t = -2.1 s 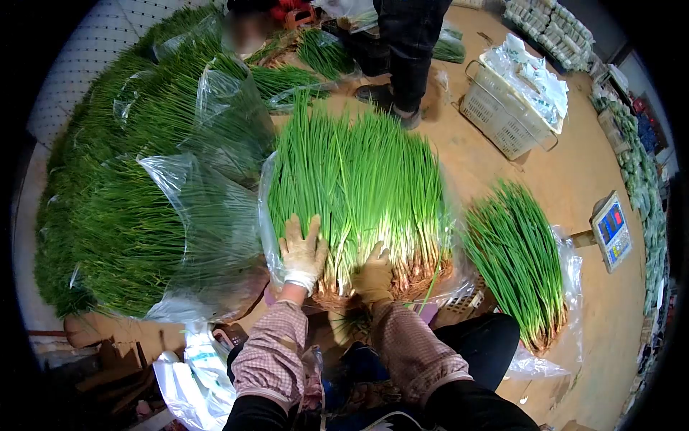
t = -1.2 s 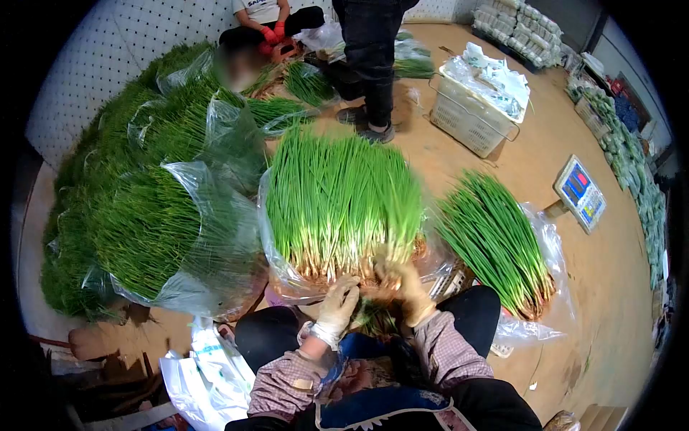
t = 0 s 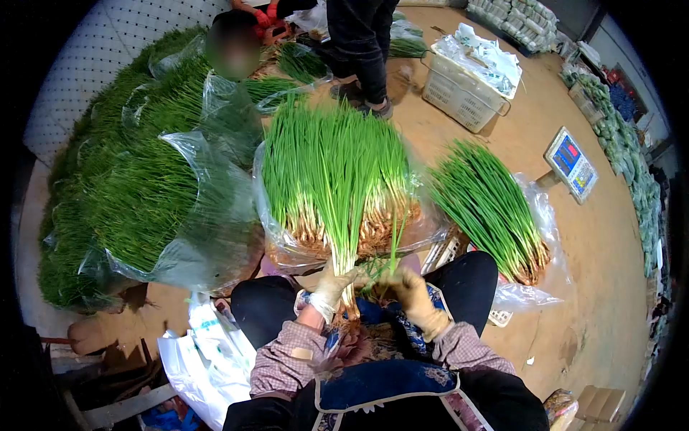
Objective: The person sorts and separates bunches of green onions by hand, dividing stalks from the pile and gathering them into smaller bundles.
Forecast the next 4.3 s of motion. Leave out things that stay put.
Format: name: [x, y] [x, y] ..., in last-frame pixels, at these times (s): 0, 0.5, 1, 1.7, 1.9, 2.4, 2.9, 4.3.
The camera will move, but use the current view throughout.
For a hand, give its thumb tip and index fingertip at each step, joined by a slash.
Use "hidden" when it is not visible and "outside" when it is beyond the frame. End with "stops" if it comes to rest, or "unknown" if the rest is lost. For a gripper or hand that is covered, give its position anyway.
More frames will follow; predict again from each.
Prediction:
bunch of green onions: [343, 210] [350, 206] [344, 211] [344, 209] [338, 212] [329, 210] [335, 204] [326, 195]
left hand: [356, 270]/[352, 253] [361, 267]/[359, 255] [353, 265]/[349, 247] [346, 257]/[354, 251] [340, 254]/[352, 246] [355, 261]/[352, 249] [354, 263]/[355, 249] [343, 255]/[347, 249]
right hand: [389, 281]/[385, 280] [355, 229]/[362, 224] [371, 252]/[368, 254] [338, 222]/[337, 217] [345, 211]/[345, 208] [344, 233]/[343, 227] [398, 202]/[394, 196] [375, 243]/[374, 235]

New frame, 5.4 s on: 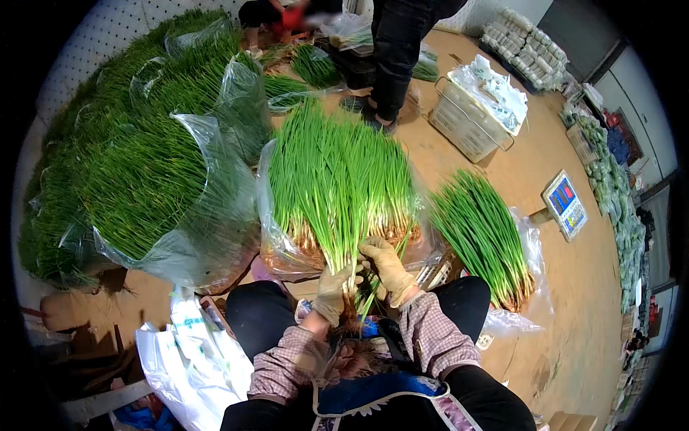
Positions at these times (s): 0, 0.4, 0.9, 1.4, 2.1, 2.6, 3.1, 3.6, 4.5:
bunch of green onions: [339, 221] [335, 221] [335, 212] [343, 222] [339, 219] [353, 222] [346, 219] [336, 218] [347, 202]
right hand: [362, 245]/[363, 246] [356, 257]/[359, 253] [421, 252]/[418, 248] [366, 225]/[366, 221] [358, 275]/[357, 273] [382, 232]/[376, 232] [395, 279]/[395, 280] [346, 246]/[356, 239] [345, 244]/[353, 242]

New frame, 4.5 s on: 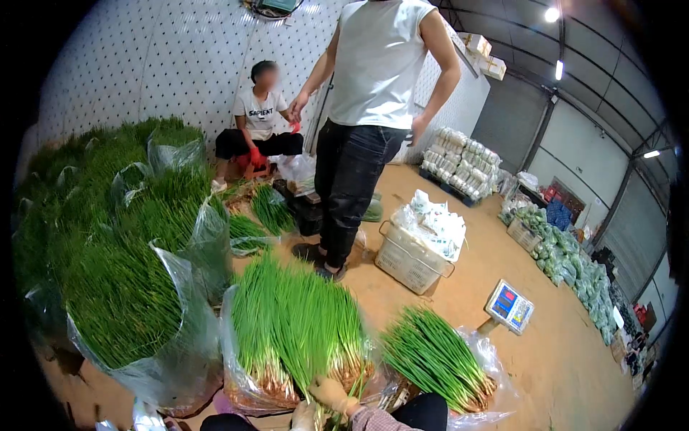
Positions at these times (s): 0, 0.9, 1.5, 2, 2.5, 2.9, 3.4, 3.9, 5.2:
bunch of green onions: [306, 350] [298, 361] [292, 362] [298, 358] [312, 361] [345, 340] [442, 368] [441, 367] hidden
left hand: [309, 405]/[311, 399] [301, 397]/[309, 395] [301, 399]/[306, 397] [301, 397]/[307, 394] [319, 403]/[318, 396] [312, 401]/[310, 392] [320, 406]/[315, 401] [283, 380]/[275, 373] [296, 399]/[285, 386]
right hand: [307, 386]/[314, 384] [313, 383]/[316, 374] [302, 382]/[305, 382] [335, 418]/[334, 419] [326, 406]/[326, 403] [357, 368]/[359, 359] [477, 378]/[484, 369] [404, 371]/[407, 356] [376, 376]/[363, 374]

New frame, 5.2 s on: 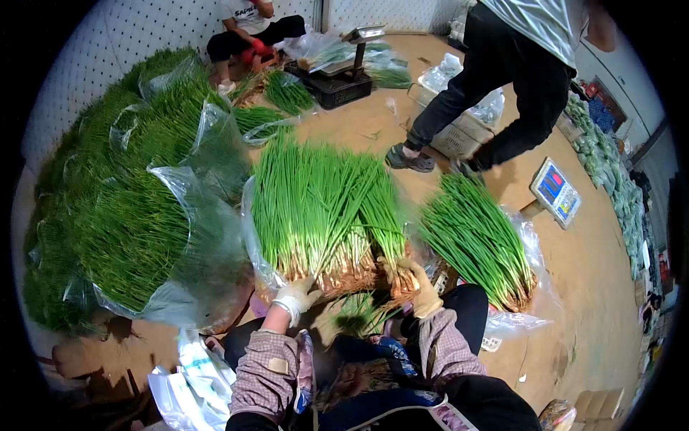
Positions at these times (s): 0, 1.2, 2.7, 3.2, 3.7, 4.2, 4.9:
bunch of green onions: [385, 228] [330, 264] [339, 260] [340, 256] [341, 257] [341, 253] [343, 258]
left hand: [322, 292]/[311, 277] [332, 304]/[355, 307] [358, 311]/[360, 305] [359, 317]/[358, 307] [359, 315]/[360, 311] [362, 311]/[362, 304] [358, 307]/[362, 294]
right hand: [408, 259]/[394, 257] [362, 324]/[356, 306] [367, 291]/[365, 283] [356, 283]/[363, 278] [387, 296]/[393, 294] [350, 296]/[355, 286] [359, 288]/[364, 279]

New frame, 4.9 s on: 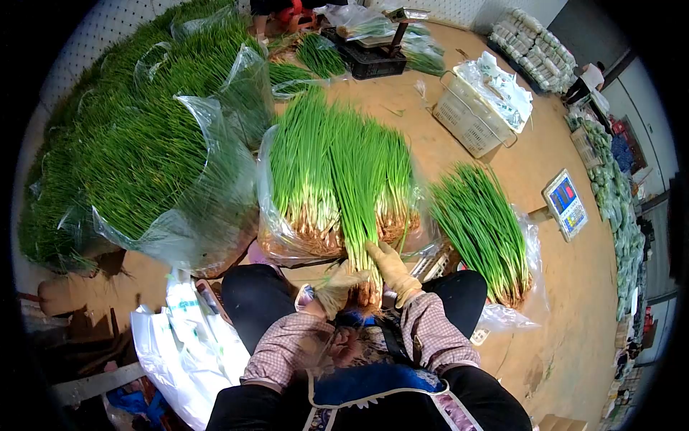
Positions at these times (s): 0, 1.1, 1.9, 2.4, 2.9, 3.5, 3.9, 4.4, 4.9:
bunch of green onions: [356, 215] [352, 214] [348, 216] [363, 209] [357, 217] [410, 176] [474, 159] [491, 243] [488, 231]
left hand: [362, 267]/[368, 255] [359, 264]/[366, 265] [352, 263]/[361, 259] [368, 268]/[359, 253] [360, 264]/[364, 262] [352, 261]/[348, 252] [336, 266]/[331, 261] [335, 273]/[332, 268] [333, 274]/[328, 267]
right hand: [368, 246]/[372, 241] [363, 232]/[375, 225] [369, 246]/[366, 245] [369, 250]/[370, 245] [369, 242]/[360, 246] [420, 209]/[416, 198] [502, 203]/[507, 189] [514, 280]/[532, 257] [522, 272]/[535, 256]

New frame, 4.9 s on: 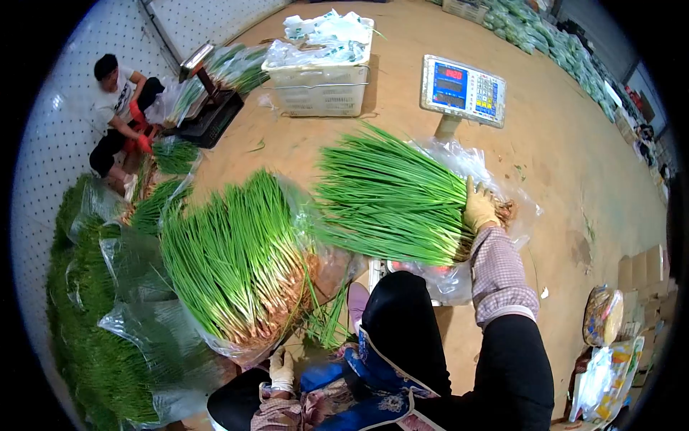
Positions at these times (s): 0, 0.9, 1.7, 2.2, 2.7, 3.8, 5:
bunch of green onions: hidden hidden hidden [255, 266] [214, 317] [206, 319] [227, 311]
left hand: [287, 354]/[282, 348] [270, 355]/[266, 351] [269, 358]/[263, 345] [264, 353]/[256, 340] [264, 343]/[260, 332] [245, 343]/[249, 332] [270, 344]/[282, 342]
right hand: [471, 207]/[473, 176] [245, 323]/[260, 315] [274, 304]/[281, 285] [266, 291]/[262, 287] [263, 361]/[247, 337] [275, 296]/[283, 271] [269, 363]/[262, 348]

